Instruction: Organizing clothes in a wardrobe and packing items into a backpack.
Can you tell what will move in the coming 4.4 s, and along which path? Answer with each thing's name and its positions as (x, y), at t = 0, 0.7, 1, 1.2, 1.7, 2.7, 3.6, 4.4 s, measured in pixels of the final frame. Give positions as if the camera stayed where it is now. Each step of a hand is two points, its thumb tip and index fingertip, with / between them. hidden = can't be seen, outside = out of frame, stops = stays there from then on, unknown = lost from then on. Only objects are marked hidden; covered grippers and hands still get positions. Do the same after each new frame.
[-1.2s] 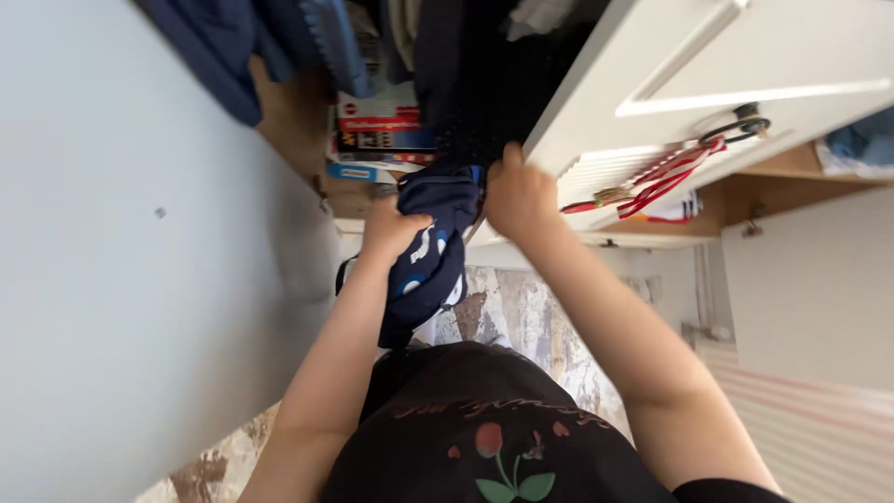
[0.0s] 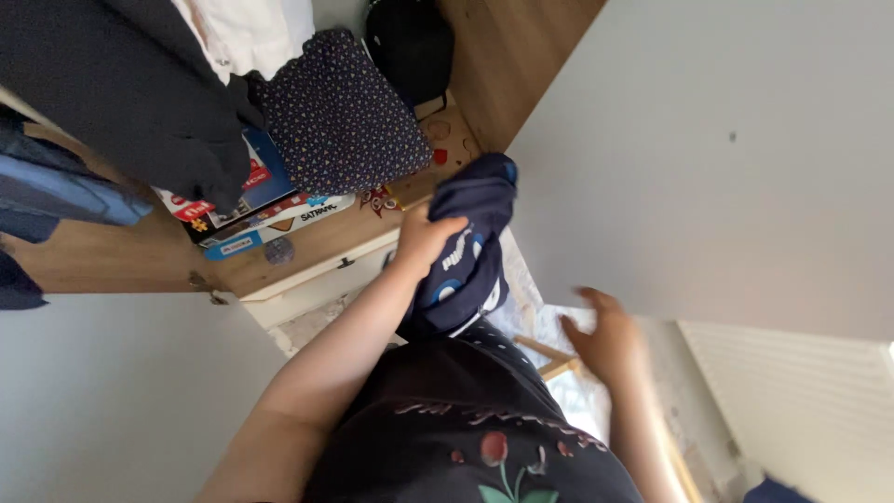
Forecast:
navy Puma backpack with cartoon face: (461, 251) (441, 197) (446, 226) (444, 228) (351, 118) (408, 168) hidden hidden
white wardrobe door with red ribbon on its handle: (719, 175) (713, 127) (713, 127) (713, 127) (713, 127) (760, 221) (497, 22) (469, 194)
plain white wardrobe door: (112, 398) (112, 398) (112, 398) (112, 398) (112, 398) (112, 398) (112, 398) outside
left hand: (464, 221)/(460, 208) (393, 124)/(399, 110) (407, 249)/(402, 233) (404, 251)/(391, 229) (285, 127)/(253, 122) (658, 346)/(686, 278) (295, 30)/outside outside
right hand: (564, 313)/(583, 287) (498, 170)/(489, 165) (497, 197)/(491, 200) (499, 215)/(491, 200) (437, 86)/(448, 63) (640, 311)/(647, 305) (443, 87)/(421, 40) outside

